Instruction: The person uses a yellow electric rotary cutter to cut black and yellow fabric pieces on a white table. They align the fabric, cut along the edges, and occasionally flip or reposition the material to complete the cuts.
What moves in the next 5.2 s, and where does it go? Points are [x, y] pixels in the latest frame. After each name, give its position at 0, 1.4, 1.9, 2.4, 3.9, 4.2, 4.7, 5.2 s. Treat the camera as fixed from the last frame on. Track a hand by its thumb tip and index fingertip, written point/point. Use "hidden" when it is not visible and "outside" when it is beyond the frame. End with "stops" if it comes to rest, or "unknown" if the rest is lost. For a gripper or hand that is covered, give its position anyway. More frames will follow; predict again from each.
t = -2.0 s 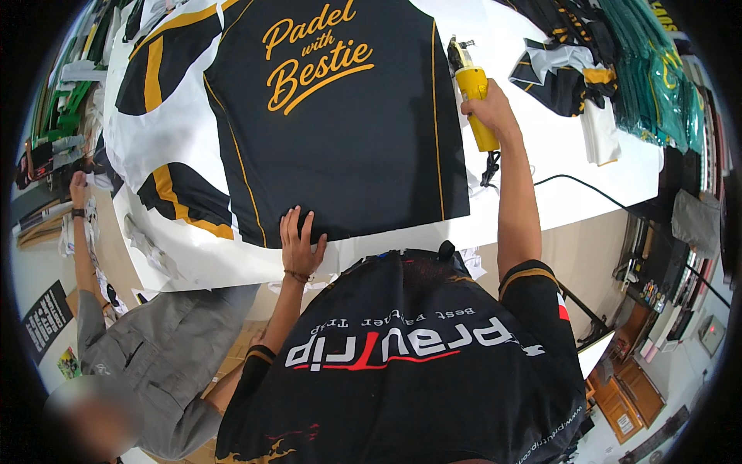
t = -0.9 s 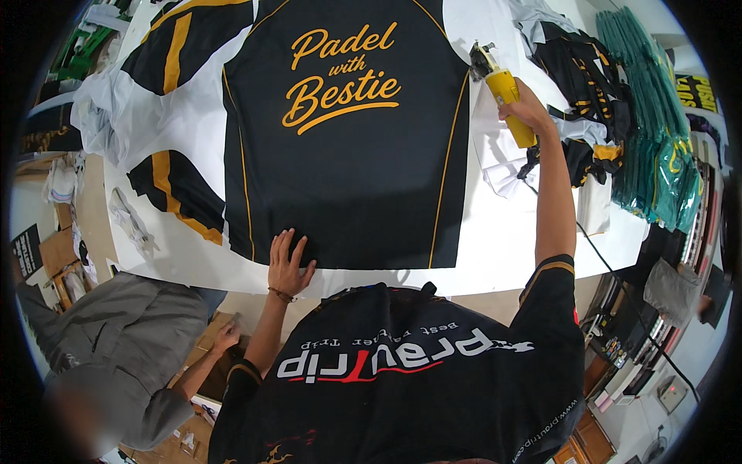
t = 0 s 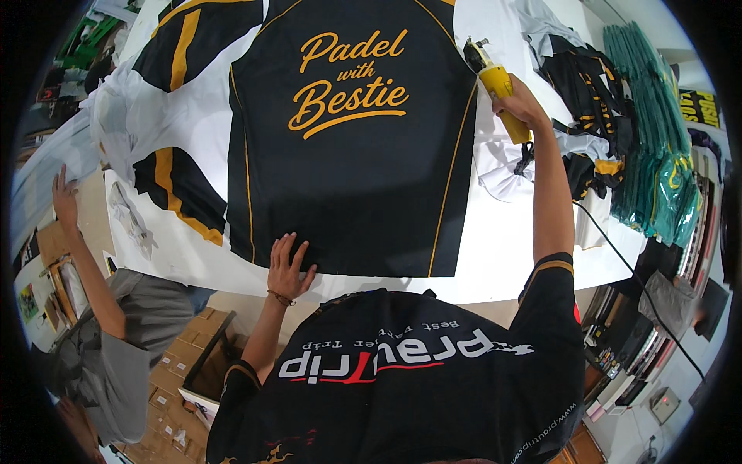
yellow electric rotary cutter: [499, 90] outside [507, 85] [517, 292] [475, 241] [474, 239] [473, 245] [468, 239]
black "Padel with Bestie" shirt panel: [351, 132] [351, 132] [351, 132] [345, 119] [303, 199] [303, 211] stops
white fabric with two black and yellow sleeve panels: [176, 118] [176, 118] [176, 118] [176, 118] [172, 136] [169, 142] [170, 151] [170, 151]
right hand: [496, 105]/[498, 87] outside [501, 95]/[506, 85] [505, 300]/[517, 279] [473, 262]/[483, 230] [472, 262]/[481, 227] [473, 268]/[480, 233] [468, 261]/[476, 226]

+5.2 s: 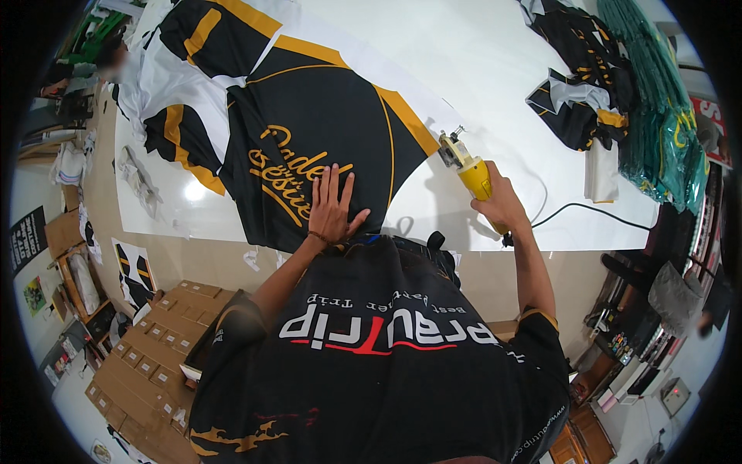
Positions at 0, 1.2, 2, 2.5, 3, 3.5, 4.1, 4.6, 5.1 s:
yellow electric rotary cutter: [474, 180] [436, 117] [402, 73] [371, 51] [341, 37] [313, 28] [319, 28] [495, 119] [532, 156]
black "Padel with Bestie" shirt panel: [307, 160] [307, 160] [307, 160] [307, 160] [307, 160] [307, 160] [307, 160] [307, 160] [293, 136]
right hand: [476, 202]/[482, 168] [445, 145]/[450, 109] [420, 99]/[416, 70] [394, 74]/[389, 48] [366, 57]/[360, 33] [338, 46]/[335, 24] [346, 46]/[341, 25] [495, 132]/[492, 112] [529, 160]/[531, 146]

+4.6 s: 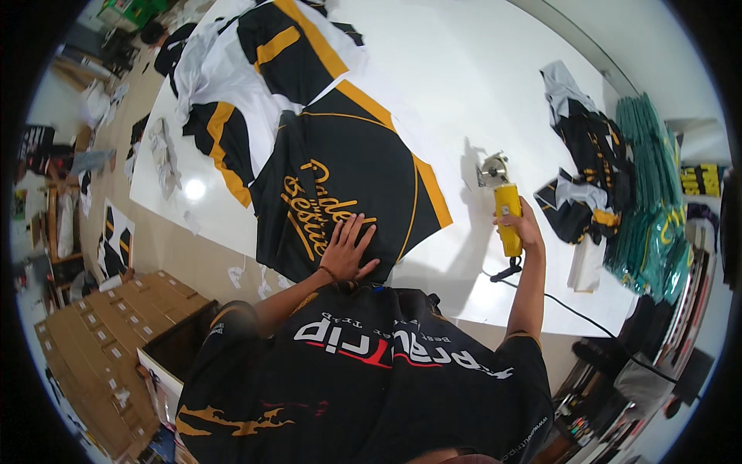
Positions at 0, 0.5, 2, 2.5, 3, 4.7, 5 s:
yellow electric rotary cutter: [507, 208] [529, 244] [534, 255] [534, 255] [534, 255] [522, 269] [527, 272]
black "Padel with Bestie" shirt panel: [333, 195] [328, 176] [399, 273] [529, 248] [627, 90] [484, 175] [484, 175]
white fabric with two black and yellow sleeve panels: [243, 95] [252, 89] [357, 212] [295, 148] outside [360, 99] [362, 109]
left hand: [377, 260]/[373, 227] [322, 195]/[329, 184] [317, 251]/[318, 288] [226, 101]/[242, 87] unknown
right hand: [502, 218]/[503, 200] [525, 247]/[529, 235] [387, 345]/[376, 294] [522, 308]/[514, 264] [700, 154]/[699, 137] [524, 249]/[529, 244] [529, 251]/[530, 239]

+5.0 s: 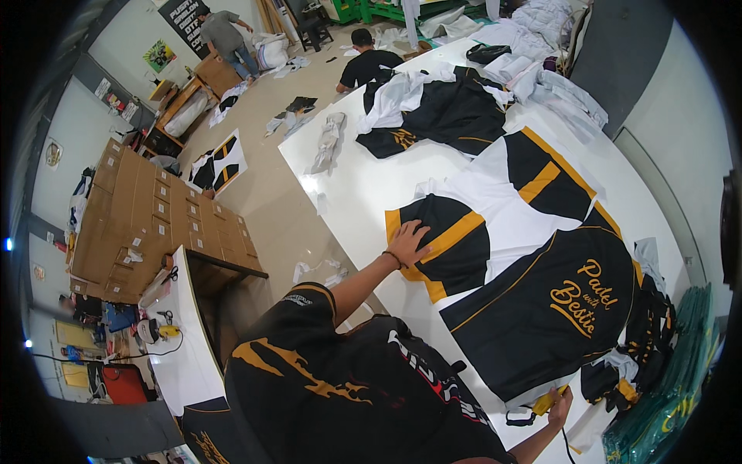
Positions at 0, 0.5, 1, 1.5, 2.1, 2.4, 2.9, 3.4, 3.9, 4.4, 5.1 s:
yellow electric rotary cutter: [543, 403] [544, 427] [518, 384] [513, 412] [481, 423] [427, 410] [415, 390] [418, 387] [440, 370] [468, 347] [505, 312]
black "Padel with Bestie" shirt panel: [551, 313] [551, 313] [551, 313] [550, 321] [550, 335] stops
white fabric with two black and yellow sleeve panels: [499, 209] [500, 203] [500, 203] [494, 217] [487, 230] stops
left hand: [431, 250]/[428, 229] [420, 250]/[420, 224] [411, 244]/[416, 219] [403, 271]/[406, 239] [405, 277]/[414, 245] [405, 292]/[419, 275] [410, 291]/[422, 273] [409, 292]/[421, 278] [408, 294]/[419, 281] [405, 294]/[415, 283] [417, 259]/[423, 248]
right hand: [553, 391]/[558, 382] [535, 432]/[533, 429] [503, 389]/[515, 375] [498, 413]/[517, 404] [469, 425]/[487, 418] [410, 411]/[438, 410] [402, 391]/[426, 397] [409, 387]/[432, 392] [430, 373]/[452, 378] [457, 354]/[476, 360] [495, 322]/[513, 328]

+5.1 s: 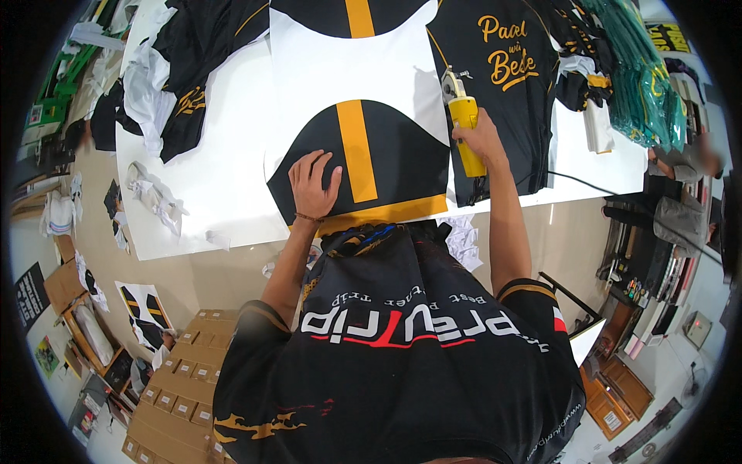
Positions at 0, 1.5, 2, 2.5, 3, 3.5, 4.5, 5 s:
yellow electric rotary cutter: [465, 121] [476, 82] [507, 164] [528, 187] [473, 190] [456, 183] [444, 160] [452, 143]
black "Padel with Bestie" shirt panel: [499, 75] [499, 75] [488, 72] [488, 93] stops
white fabric with two black and yellow sleeve panels: [354, 72] [354, 76] [347, 131] [353, 150] stops
left hand: [337, 169]/[329, 156] [335, 99]/[314, 73] [377, 206]/[342, 176] [365, 164]/[335, 116] [407, 200]/[412, 176] [371, 224]/[378, 220] [365, 226]/[365, 223] [365, 227]/[365, 223]
right hand: [455, 132]/[471, 120] [468, 89]/[473, 80] [501, 175]/[508, 157] [518, 196]/[527, 177] [465, 206]/[471, 181] [449, 197]/[461, 179] [433, 171]/[453, 156] [443, 157]/[459, 142]

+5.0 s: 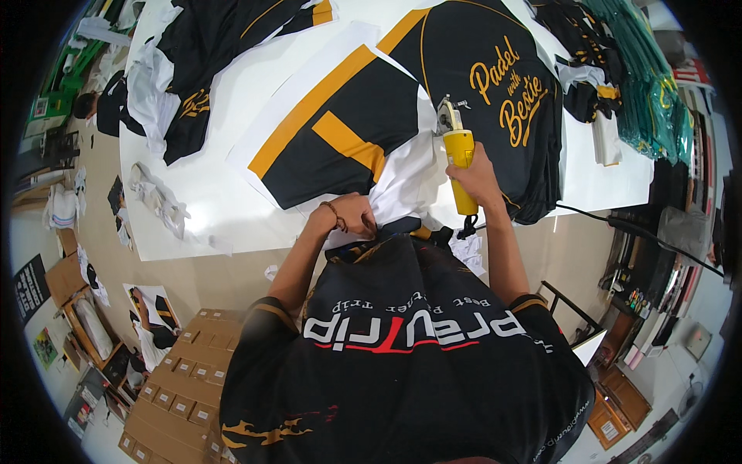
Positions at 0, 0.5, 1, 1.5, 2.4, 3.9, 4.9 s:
yellow electric rotary cutter: [459, 154] [466, 139] [467, 121] [464, 106] [444, 78] [523, 140] [547, 207]
black "Padel with Bestie" shirt panel: [501, 107] [501, 107] [501, 107] [501, 107] [501, 107] [501, 107] [492, 94]
white fabric with two black and yellow sleeve panels: [364, 160] [362, 156] [365, 154] [365, 153] [360, 152] [309, 161] [238, 100]
left hand: [369, 236]/[370, 232] [370, 237]/[372, 232] [369, 240]/[372, 234] [370, 240]/[373, 234] [372, 241]/[374, 237] [263, 143]/[243, 132] [461, 141]/[455, 96]
right hand: [450, 168]/[466, 153] [460, 153]/[472, 135] [464, 137]/[471, 114] [464, 123]/[466, 93] [448, 94]/[444, 69] [521, 147]/[516, 135] [544, 212]/[543, 200]

